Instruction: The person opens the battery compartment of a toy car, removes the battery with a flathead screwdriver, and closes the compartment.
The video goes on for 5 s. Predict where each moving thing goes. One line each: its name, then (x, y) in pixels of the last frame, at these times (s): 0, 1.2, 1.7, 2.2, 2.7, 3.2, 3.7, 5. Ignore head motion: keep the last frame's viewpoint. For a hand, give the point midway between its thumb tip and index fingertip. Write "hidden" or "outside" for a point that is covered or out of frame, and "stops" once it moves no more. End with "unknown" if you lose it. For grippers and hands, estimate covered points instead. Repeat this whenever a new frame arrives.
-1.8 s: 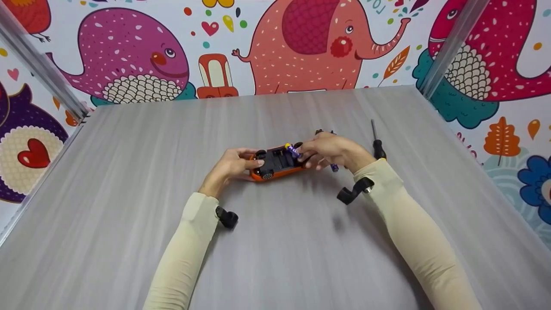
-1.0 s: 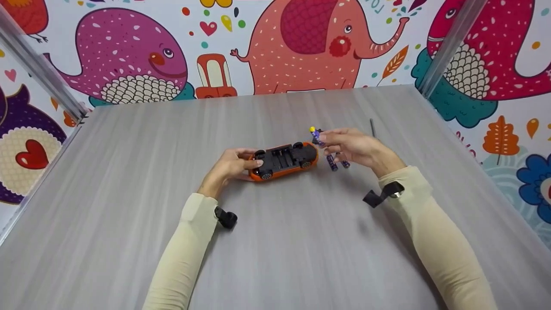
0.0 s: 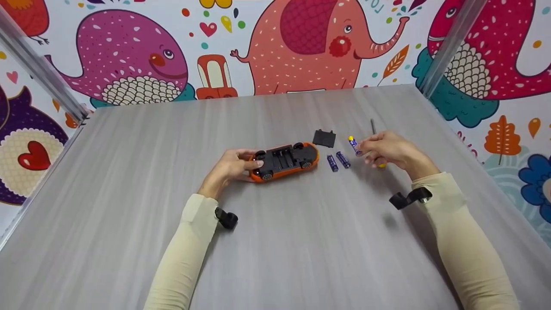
purple battery with yellow tip: (355, 146) (347, 159) stops
right hand: (356, 151) (355, 159) (350, 154) (330, 159) (318, 162) (310, 157) (301, 153) (287, 147)

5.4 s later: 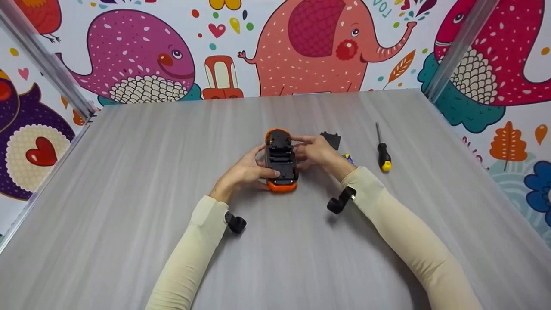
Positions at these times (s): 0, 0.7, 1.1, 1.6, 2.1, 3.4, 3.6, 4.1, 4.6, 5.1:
black battery cover: (331, 140) (331, 140) (331, 140) (329, 141) (329, 141) (324, 141) (321, 141) (304, 135) (288, 141) (279, 150)
right hand: (292, 148) (300, 141) (313, 134) (332, 134) (334, 139) (332, 138) (328, 137) (311, 130) (295, 134) (284, 144)

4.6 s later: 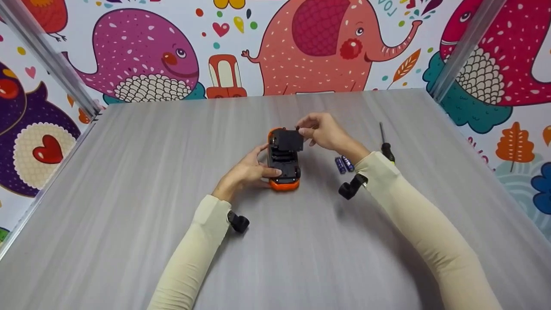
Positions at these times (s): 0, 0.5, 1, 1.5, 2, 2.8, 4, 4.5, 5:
black battery cover: (291, 140) (282, 150) stops
left hand: (275, 162) (275, 163) (274, 163) (275, 163) (275, 163) (274, 163) (274, 163) (274, 163) (270, 153)
right hand: (298, 133) (287, 143) (289, 145) (289, 145) (290, 146) stops

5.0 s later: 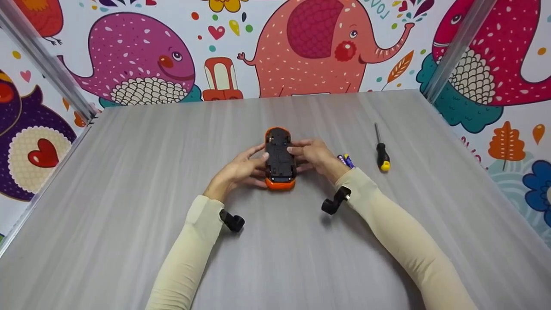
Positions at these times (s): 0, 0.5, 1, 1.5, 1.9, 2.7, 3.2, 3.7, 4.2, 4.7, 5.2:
orange toy car: (279, 158) (278, 147) (276, 154) (271, 146) (276, 144) (275, 144) (269, 146) (267, 145) (263, 148) (262, 153) (262, 156)
left hand: (267, 154) (263, 148) (265, 151) (259, 142) (266, 142) (258, 136) (255, 135) (255, 142) (252, 148) (249, 155) (250, 157)
right hand: (289, 150) (289, 138) (280, 143) (274, 139) (272, 140) (275, 139) (278, 141) (279, 140) (275, 145) (273, 152) (272, 154)

